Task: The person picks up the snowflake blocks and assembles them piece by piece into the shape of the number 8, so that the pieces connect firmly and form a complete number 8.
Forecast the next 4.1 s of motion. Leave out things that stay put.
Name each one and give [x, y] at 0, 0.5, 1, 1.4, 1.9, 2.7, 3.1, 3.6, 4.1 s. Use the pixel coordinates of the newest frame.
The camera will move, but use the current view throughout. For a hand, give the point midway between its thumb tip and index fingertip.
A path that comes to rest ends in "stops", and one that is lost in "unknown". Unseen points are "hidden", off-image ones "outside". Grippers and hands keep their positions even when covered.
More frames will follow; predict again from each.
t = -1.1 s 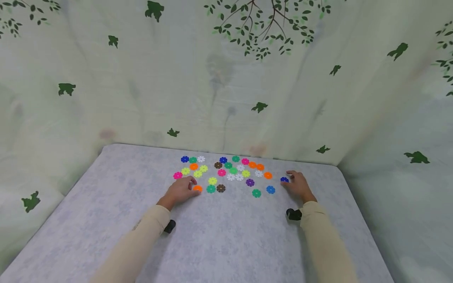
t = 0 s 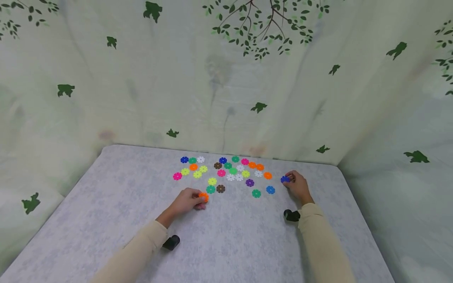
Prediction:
orange snowflake block: [204, 197] [213, 206] [214, 208] [215, 208] [215, 208] [214, 210] [214, 210] [215, 204] [214, 206]
dark blue snowflake block: [285, 179] [277, 180] [237, 195] [222, 200] stops
left hand: [199, 200] [209, 209] [209, 210] [210, 210] [210, 211] [210, 212] [210, 211] [209, 205] [209, 209]
right hand: [278, 179] [271, 179] [233, 194] [217, 198] [215, 199] [212, 200] [211, 200] [213, 194] [214, 199]

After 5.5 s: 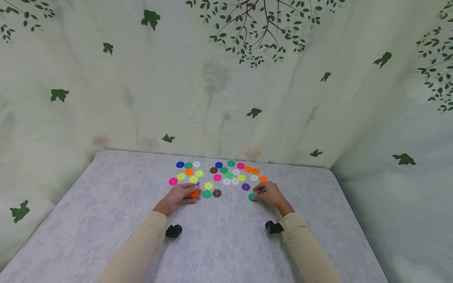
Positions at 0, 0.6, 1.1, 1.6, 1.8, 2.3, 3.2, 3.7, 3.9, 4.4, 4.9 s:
dark blue snowflake block: [197, 186] [198, 187] [198, 187] [199, 187] [199, 188] [199, 190] [199, 194] stops
green snowflake block: [252, 197] [249, 193] [215, 180] [203, 181] [201, 182] [200, 183] [200, 186] stops
right hand: [246, 195] [241, 192] [208, 178] [197, 178] [195, 179] [195, 180] [194, 185] [200, 194] [200, 195] [202, 192] [203, 185]

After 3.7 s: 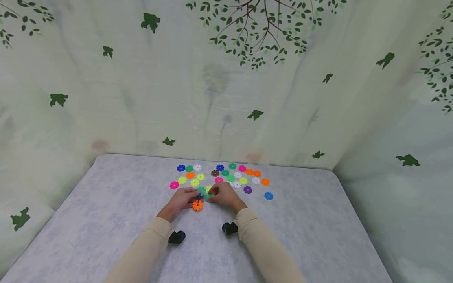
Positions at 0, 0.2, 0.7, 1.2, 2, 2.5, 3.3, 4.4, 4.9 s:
brown snowflake block: [218, 197] [218, 197] [218, 197] [218, 197] [218, 197] [218, 197] [218, 196] [211, 186] [209, 187]
right hand: [202, 197] [202, 198] [203, 195] [204, 188] [201, 190] [202, 191] [211, 197] [206, 181] [204, 184]

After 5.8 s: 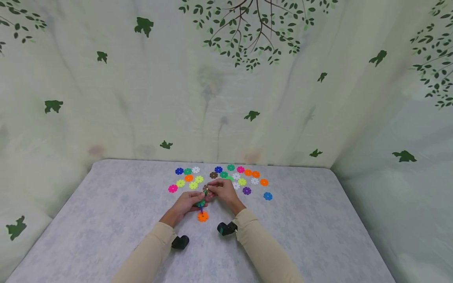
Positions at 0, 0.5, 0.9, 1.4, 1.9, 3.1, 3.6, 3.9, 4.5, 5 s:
orange snowflake block: [202, 216] [205, 222] [204, 222] [204, 222] [204, 222] [203, 224] [206, 226] [207, 226] [214, 222] [215, 221]
dark blue snowflake block: [201, 210] [204, 215] [201, 214] [201, 214] [201, 215] [200, 217] [201, 220] [202, 221] [207, 217] [208, 217]
green snowflake block: [201, 204] [201, 208] [199, 208] [198, 208] [198, 209] [197, 211] [198, 214] [199, 214] stops
green snowflake block: [204, 197] [203, 200] [202, 200] [201, 201] [201, 202] [200, 204] stops
purple snowflake block: hidden hidden hidden [246, 190] [241, 190] [208, 194] [208, 195] [205, 193] stops
light blue snowflake block: [268, 196] [268, 196] [268, 196] [268, 196] [268, 196] [268, 196] [268, 196] [268, 196] [267, 195] [252, 193]
right hand: [201, 185] [200, 190] [224, 185] [239, 189] [234, 189] [203, 192] [201, 193] [218, 188] [262, 195] [245, 190]

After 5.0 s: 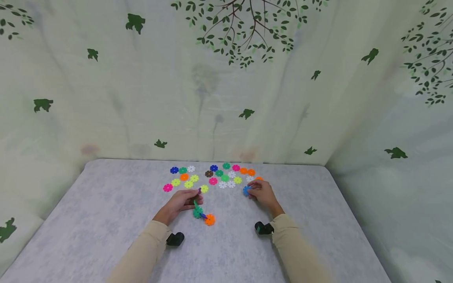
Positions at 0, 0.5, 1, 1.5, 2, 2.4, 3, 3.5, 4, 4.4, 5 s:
orange snowflake block: [210, 219] [209, 220] [206, 223] [208, 222] [209, 222] [208, 223] [209, 224] [209, 224] [215, 224] [219, 224] [220, 224]
dark blue snowflake block: [203, 216] [203, 217] [201, 219] [201, 219] [203, 219] [203, 220] [203, 220] [203, 220] [210, 222] stops
green snowflake block: [197, 212] [197, 213] [195, 214] [196, 215] [197, 215] [197, 216] [197, 216] [196, 217] [203, 220] stops
green snowflake block: [195, 204] [196, 206] [194, 207] [194, 208] [195, 207] [195, 207] [195, 208] [194, 209] [199, 214] stops
purple snowflake block: [200, 191] [199, 193] [199, 194] [199, 194] [198, 194] [199, 195] [198, 195] [198, 197] [198, 201] stops
light blue snowflake block: [247, 191] [206, 186] [203, 188] [202, 189] [202, 190] [203, 189] [202, 190] [201, 191] [200, 194] stops
right hand: [241, 188] [201, 183] [197, 184] [196, 186] [195, 186] [197, 186] [196, 187] [194, 189] [193, 190] [200, 188] [254, 183]

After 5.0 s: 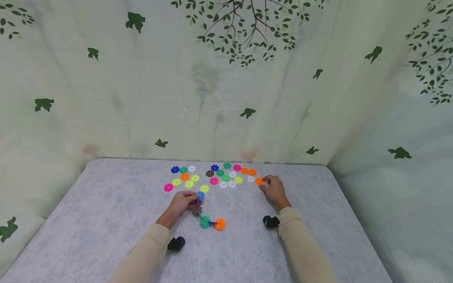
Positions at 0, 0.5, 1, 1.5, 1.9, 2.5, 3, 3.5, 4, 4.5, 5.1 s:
orange snowflake block: [220, 224] [220, 224] [220, 225] [219, 226] [217, 227] [229, 228] [233, 220] [233, 220] [233, 218] stops
dark blue snowflake block: [212, 223] [212, 224] [212, 225] [212, 226] [210, 226] [222, 228] [226, 222] [226, 222] [226, 222] hidden hidden
green snowflake block: [205, 222] [205, 223] [205, 224] [205, 223] [202, 224] [215, 229] [219, 225] [219, 225] [219, 225] [217, 225] [223, 220]
green snowflake block: [200, 216] [199, 218] [200, 219] [199, 217] [197, 218] [208, 225] [212, 223] [212, 223] [212, 223] [212, 223] [216, 222]
brown snowflake block: [196, 211] [196, 211] [196, 213] [197, 212] [194, 212] [202, 222] [205, 220] stops
purple snowflake block: [199, 203] [199, 203] [200, 204] [199, 203] [197, 204] [201, 215] [202, 215] [202, 215] [202, 215] [202, 215] [206, 216]
light blue snowflake block: [200, 196] [200, 196] [201, 197] [201, 197] [201, 199] [199, 208] stops
orange snowflake block: [260, 182] [257, 182] [249, 183] [208, 192] [205, 194] [204, 198] [203, 199] [201, 199] [202, 199] [201, 198] hidden
yellow snowflake block: [239, 180] [239, 180] [239, 180] [239, 180] [239, 180] [239, 180] [238, 179] [235, 182] [207, 192] [204, 191] [202, 195]
right hand: [255, 183] [253, 183] [242, 182] [203, 192] [200, 193] [209, 189] [232, 180] [228, 179] [200, 189] [198, 188] [196, 192]

